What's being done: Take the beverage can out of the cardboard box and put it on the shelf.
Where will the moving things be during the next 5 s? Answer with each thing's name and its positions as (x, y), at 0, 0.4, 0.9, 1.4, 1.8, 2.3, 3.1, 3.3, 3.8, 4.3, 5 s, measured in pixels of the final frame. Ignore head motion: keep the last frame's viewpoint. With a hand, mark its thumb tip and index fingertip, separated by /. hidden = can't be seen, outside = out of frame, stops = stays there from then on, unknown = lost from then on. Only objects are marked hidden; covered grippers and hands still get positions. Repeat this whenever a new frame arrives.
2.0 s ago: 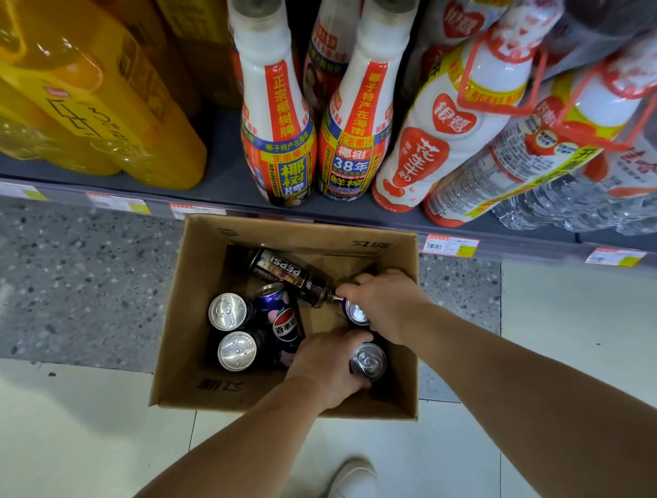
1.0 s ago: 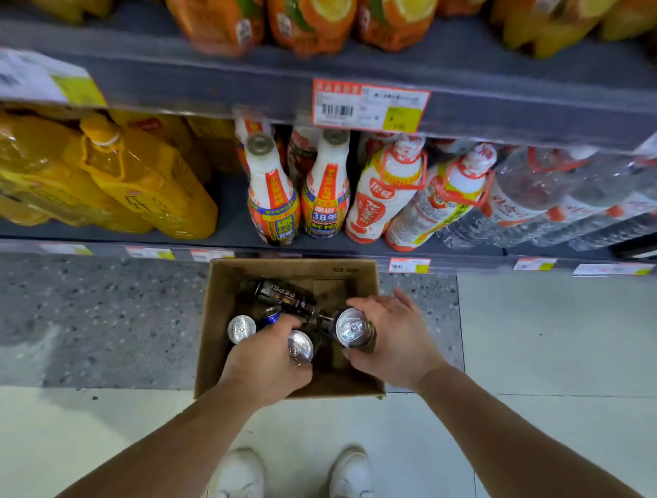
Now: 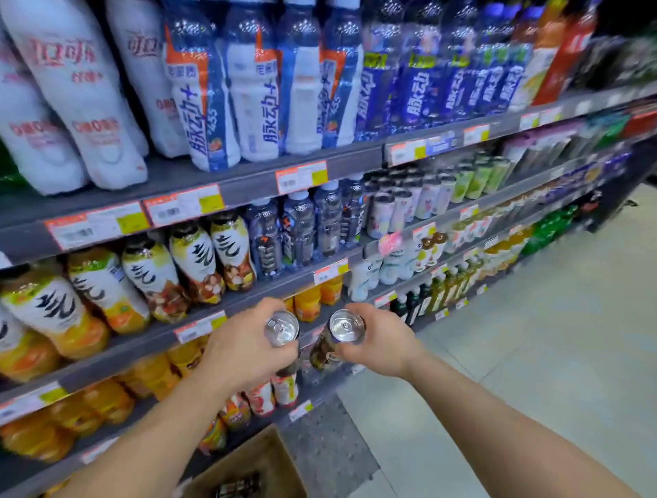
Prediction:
black Pepsi can: (283, 339) (471, 250) (592, 191) (634, 132) outside outside (641, 54) (640, 55) (631, 59) (635, 58) (647, 56)
black Pepsi can: (338, 338) (511, 264) (626, 210) outside outside outside (636, 58) (634, 59) (640, 58) (650, 55) outside
left hand: (298, 340)/(290, 306) (490, 242)/(470, 218) (616, 179)/(591, 174) (653, 122)/(637, 119) outside outside/(656, 51) (633, 44)/(618, 49) (642, 41)/(608, 47) (626, 52)/(596, 37) (630, 49)/(599, 44) (623, 72)/(591, 74)
right hand: (337, 348)/(340, 311) (512, 254)/(510, 235) (640, 192)/(633, 185) outside outside outside (629, 45)/(620, 38) (627, 48)/(621, 39) (630, 48)/(626, 35) (636, 47)/(634, 32) (614, 73)/(599, 63)

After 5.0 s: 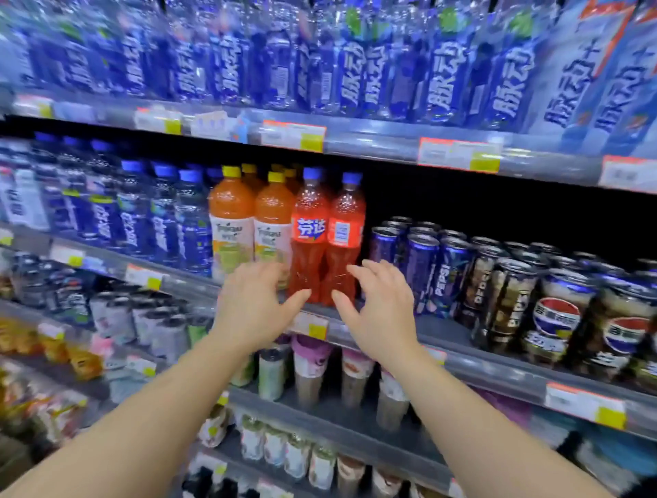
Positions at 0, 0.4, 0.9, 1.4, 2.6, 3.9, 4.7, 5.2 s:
left hand: (311, 291)/(287, 275) outside outside outside outside outside outside outside
right hand: (335, 293)/(348, 270) outside/(29, 293) outside outside outside outside outside outside

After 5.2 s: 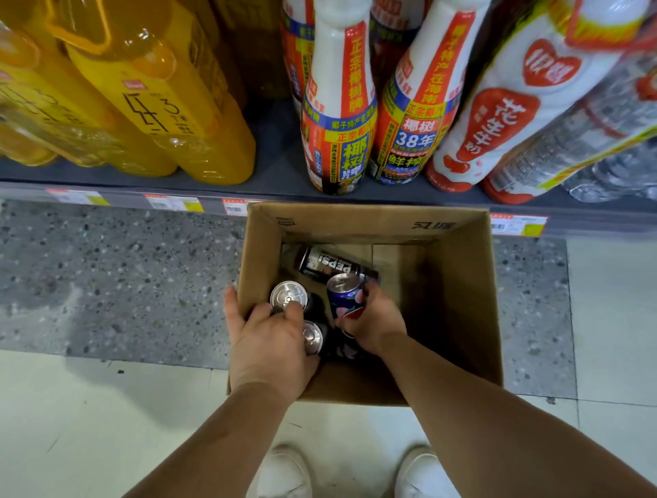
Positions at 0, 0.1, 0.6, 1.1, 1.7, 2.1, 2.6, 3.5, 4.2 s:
blue and pink Pepsi can: (347, 308) (356, 306) (444, 293) hidden hidden hidden hidden hidden hidden
left hand: (321, 347)/(301, 314) (319, 358)/(301, 324) (324, 418)/(308, 308) unknown
right hand: (339, 317)/(354, 297) (343, 316)/(361, 287) (412, 335)/(449, 266) unknown

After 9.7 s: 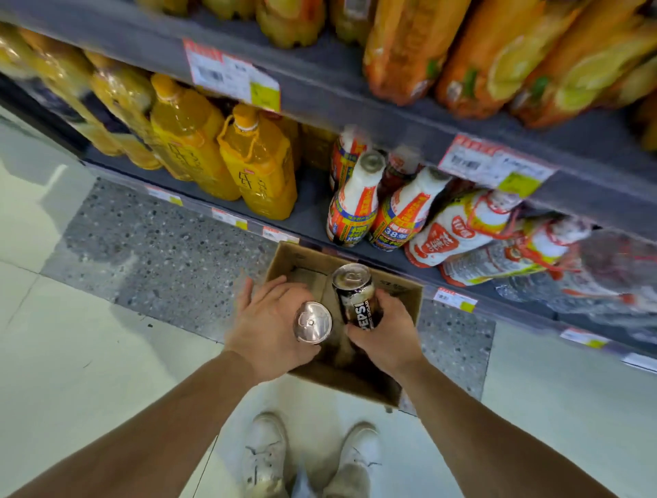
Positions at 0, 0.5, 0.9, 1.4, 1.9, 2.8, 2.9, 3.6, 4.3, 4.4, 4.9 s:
black Pepsi can: (356, 298) outside hidden hidden hidden hidden hidden hidden hidden hidden hidden

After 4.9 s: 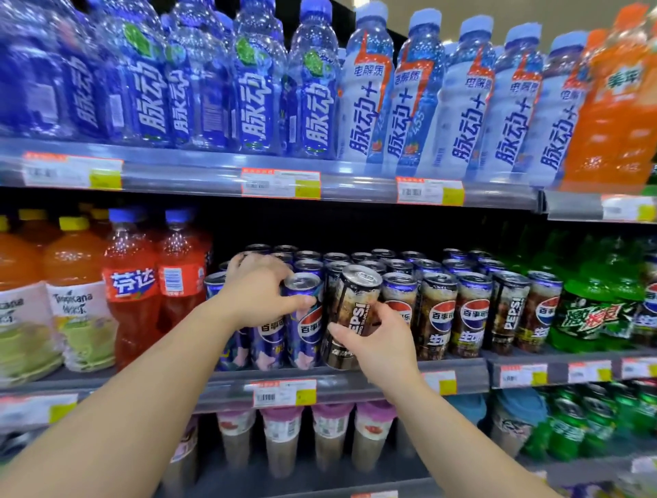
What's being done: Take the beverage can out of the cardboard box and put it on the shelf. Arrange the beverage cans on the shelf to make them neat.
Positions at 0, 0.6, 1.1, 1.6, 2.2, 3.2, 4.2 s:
blue and pink Pepsi can: (269, 339) (269, 339) (269, 339) (269, 339) (269, 339) (259, 321) (260, 331)
blue and pink Pepsi can: (304, 320) (287, 319) stops
black Pepsi can: (351, 316) (340, 321) (338, 319) (337, 313) (339, 316) (330, 332) (330, 332)
left hand: (314, 299)/(293, 284) (302, 309)/(281, 282) (293, 339)/(303, 324) (314, 349)/(320, 340) (319, 349)/(327, 340) (221, 302)/(215, 278) (214, 303)/(204, 269)
right hand: (327, 319)/(367, 297) (321, 324)/(365, 302) (318, 322)/(366, 301) (315, 321)/(357, 303) (329, 353)/(357, 334) (244, 295)/(247, 260) (209, 296)/(226, 274)

